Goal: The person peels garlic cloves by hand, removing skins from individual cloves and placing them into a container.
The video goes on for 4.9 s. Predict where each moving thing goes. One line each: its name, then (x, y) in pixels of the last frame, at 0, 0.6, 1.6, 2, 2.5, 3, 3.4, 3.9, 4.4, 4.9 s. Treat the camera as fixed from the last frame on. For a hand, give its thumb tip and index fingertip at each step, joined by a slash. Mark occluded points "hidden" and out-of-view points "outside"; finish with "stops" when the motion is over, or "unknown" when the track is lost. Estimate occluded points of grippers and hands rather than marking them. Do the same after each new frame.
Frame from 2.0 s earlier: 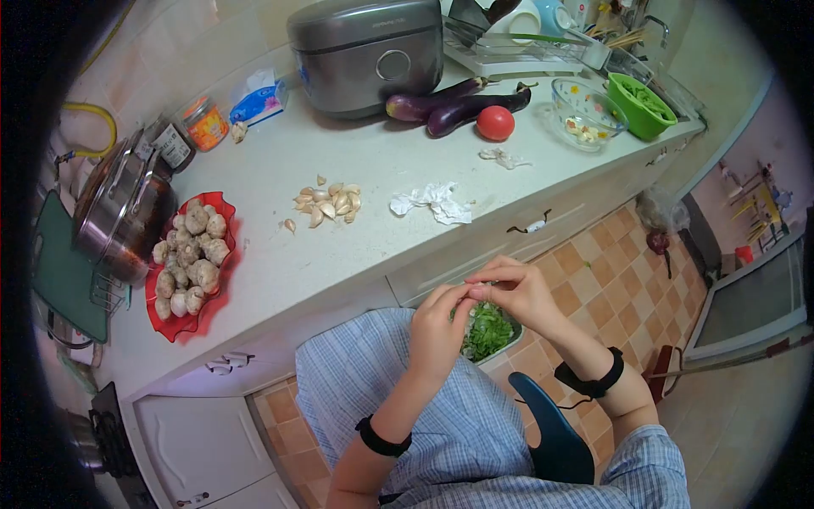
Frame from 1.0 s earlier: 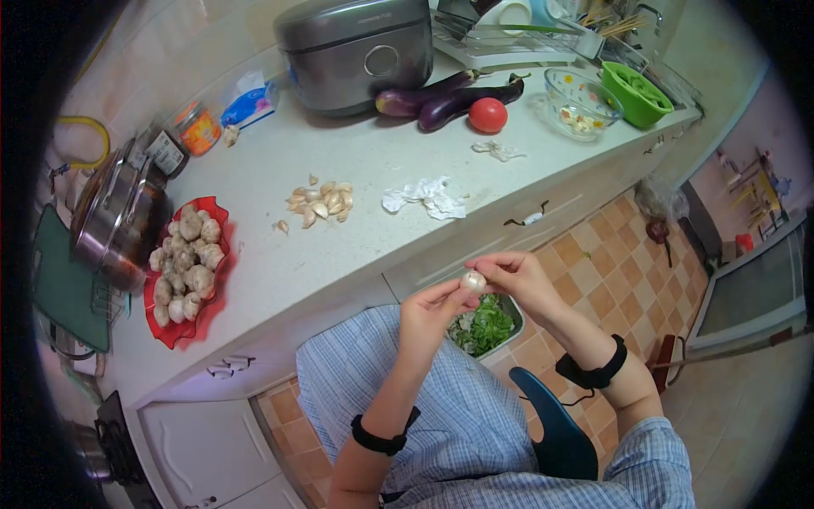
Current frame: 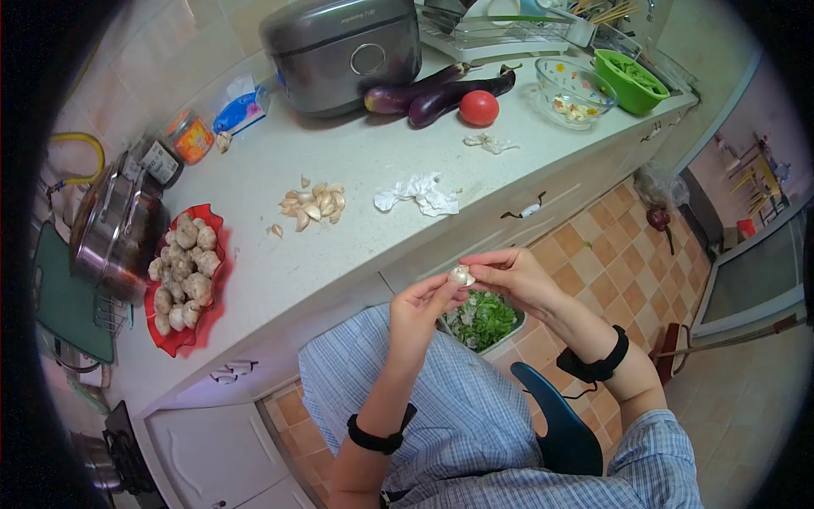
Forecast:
small partial garlic bulb: (460, 276) (428, 293) (268, 310) (279, 287) (306, 281) (304, 292) (306, 287) (306, 300) (318, 294) (355, 292)
left hand: (452, 284)/(455, 271) (426, 297)/(434, 282) (267, 318)/(269, 300) (280, 301)/(275, 282) (300, 294)/(299, 274) (296, 291)/(300, 280) (298, 293)/(301, 276) (308, 307)/(301, 297) (316, 303)/(312, 296) (345, 296)/(351, 285)
right hand: (474, 269)/(461, 260) (477, 259)/(473, 274) (272, 232)/(263, 225) (279, 307)/(268, 284) (315, 294)/(302, 276) (308, 305)/(292, 284) (310, 299)/(304, 276) (304, 300)/(309, 295) (313, 279)/(316, 285) (416, 280)/(410, 277)

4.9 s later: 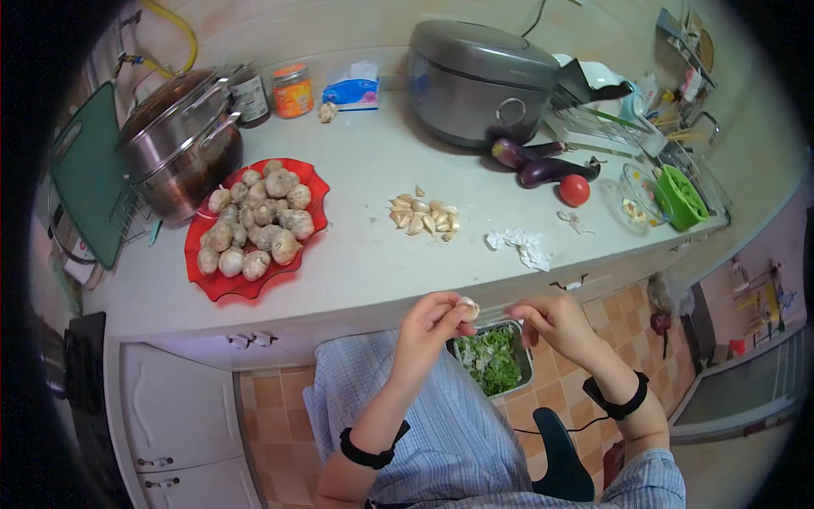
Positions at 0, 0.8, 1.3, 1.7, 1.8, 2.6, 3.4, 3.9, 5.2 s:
small partial garlic bulb: (468, 308) (513, 318) (534, 277) (543, 293) (540, 292) (418, 234) (387, 226) (398, 220) (415, 237)
left hand: (460, 309)/(462, 301) (516, 315)/(510, 311) (538, 278)/(530, 270) (548, 286)/(544, 287) (543, 286)/(539, 287) (414, 227)/(417, 224) (387, 223)/(386, 212) (402, 222)/(401, 213) (418, 246)/(413, 231)
right hand: (518, 314)/(510, 310) (519, 325)/(516, 319) (532, 289)/(535, 283) (544, 300)/(545, 296) (546, 297)/(545, 296) (525, 268)/(521, 257) (431, 190)/(430, 188) (423, 188)/(421, 189) (438, 199)/(432, 197)

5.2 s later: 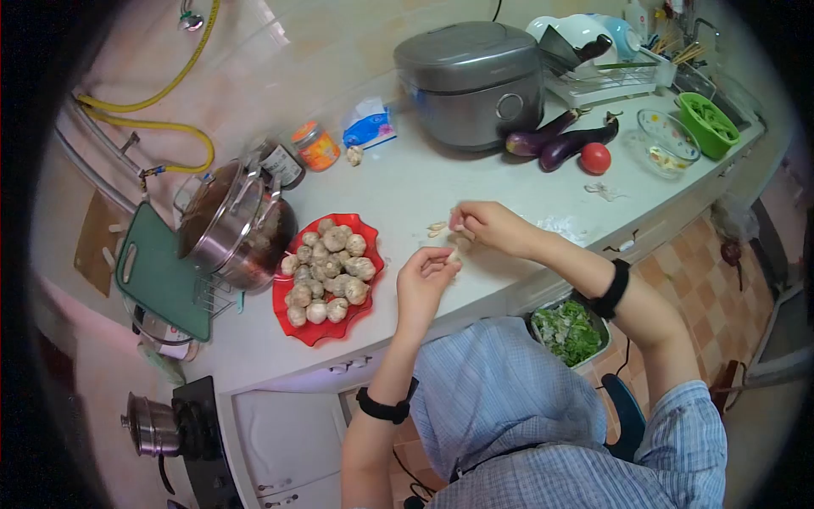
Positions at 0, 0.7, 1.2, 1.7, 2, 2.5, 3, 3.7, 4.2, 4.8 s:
small partial garlic bulb: (453, 258) (597, 293) (606, 292) (607, 292) (605, 290) (612, 275) (606, 280) hidden hidden hidden
single garlic clove: hidden (450, 274) (450, 274) (450, 274) (450, 274) (450, 274) (450, 274) (450, 274) (456, 266) (463, 256)
left hand: (457, 266)/(450, 254) (600, 299)/(600, 288) (604, 296)/(605, 288) (604, 296)/(606, 288) (600, 287)/(602, 284) (610, 280)/(612, 271) (604, 276)/(606, 279) (565, 298)/(557, 286) (432, 285)/(424, 274) (453, 258)/(462, 251)
right hand: (461, 222)/(457, 221) (602, 293)/(603, 304) (616, 285)/(611, 305) (614, 286)/(609, 302) (613, 283)/(610, 298) (614, 279)/(606, 288) (608, 285)/(600, 293) (482, 248)/(496, 246) (446, 263)/(459, 252) (464, 261)/(461, 252)

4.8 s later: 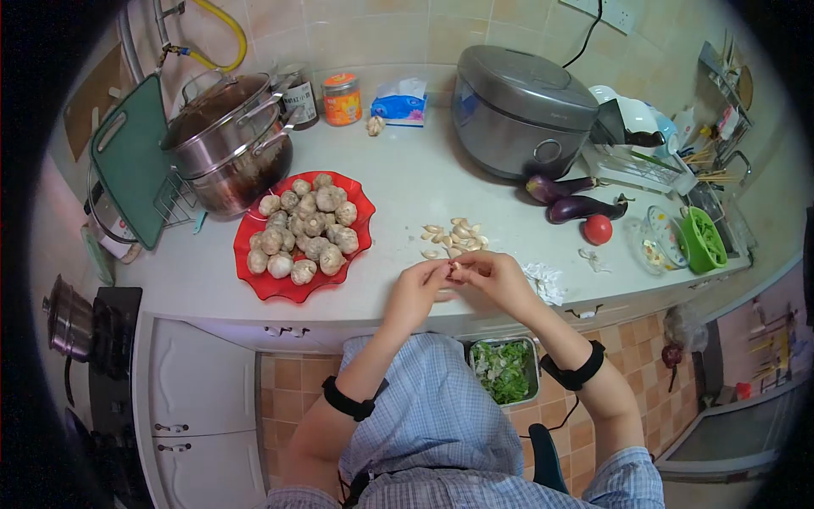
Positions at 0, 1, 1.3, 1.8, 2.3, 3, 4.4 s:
single garlic clove: (453, 268) (454, 261) (465, 264) (482, 272) (479, 276) (478, 277) (469, 273)
left hand: (448, 267)/(456, 263) (453, 268)/(456, 259) (459, 272)/(460, 261) (477, 280)/(478, 270) (475, 281)/(475, 274) (475, 283)/(478, 276) (465, 271)/(472, 272)
right hand: (458, 274)/(456, 264) (467, 269)/(464, 260) (477, 273)/(479, 265) (491, 280)/(496, 282) (495, 278)/(493, 273) (494, 278)/(490, 276) (519, 282)/(513, 283)

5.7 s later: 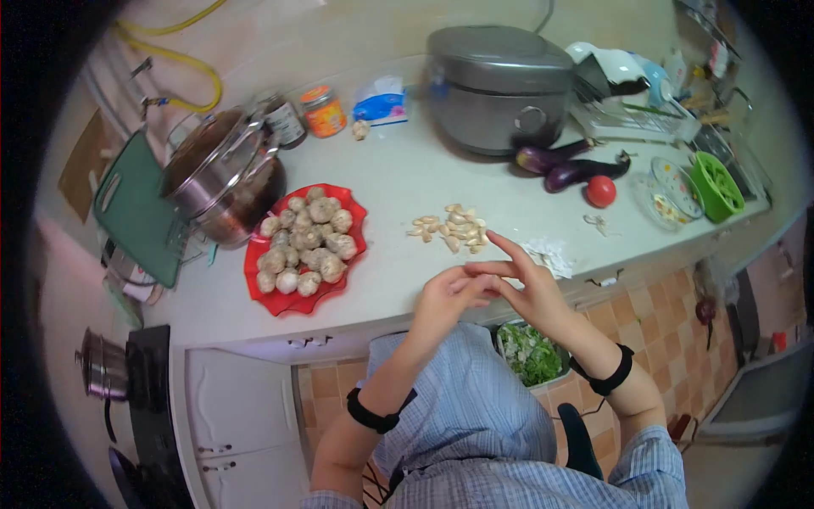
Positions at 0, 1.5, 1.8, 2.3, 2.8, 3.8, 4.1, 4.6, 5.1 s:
whole garlic bulb: (315, 195) (315, 195) (315, 195) (315, 195) (315, 195) (312, 195) (300, 199) (327, 213) (532, 293)
left hand: (482, 276)/(488, 269) (356, 326)/(360, 339) (278, 345)/(285, 345) (276, 348)/(279, 353) (245, 359)/(249, 372) (269, 375)/(272, 372) (272, 377)/(274, 373) (301, 328)/(307, 318) (521, 297)/(526, 282)
right hand: (497, 281)/(491, 236) (422, 236)/(433, 201) (436, 235)/(445, 233) (363, 222)/(371, 221) (342, 182)/(342, 178) (320, 196)/(303, 193) (303, 204)/(290, 190) (318, 221)/(319, 220) (541, 308)/(536, 280)

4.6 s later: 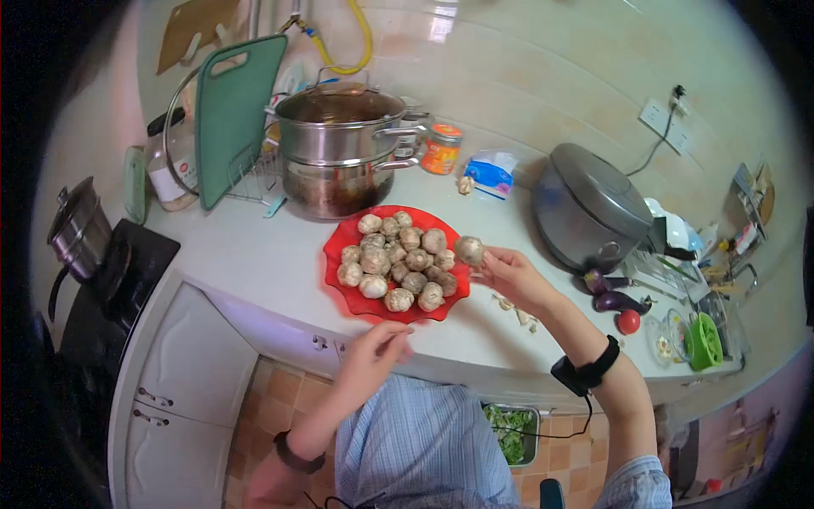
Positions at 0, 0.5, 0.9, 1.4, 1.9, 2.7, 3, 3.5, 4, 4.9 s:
whole garlic bulb: (469, 251) (581, 378) (579, 415) (552, 426) (541, 422) (541, 423) (541, 415) (549, 418) (581, 408) (564, 415)
left hand: (405, 340)/(410, 333) (582, 377)/(580, 368) (580, 412)/(578, 409) (560, 423)/(559, 422) (544, 417)/(545, 417) (545, 417)/(545, 417) (542, 410)/(542, 408) (550, 413)/(548, 410) (584, 410)/(580, 399) (568, 413)/(566, 407)
right hand: (481, 257)/(464, 253) (589, 388)/(587, 369) (586, 421)/(590, 409) (562, 426)/(562, 420) (555, 494)/(555, 493) (544, 438)/(543, 434) (547, 417)/(545, 408) (552, 422)/(554, 410) (593, 409)/(586, 401) (575, 412)/(571, 405)

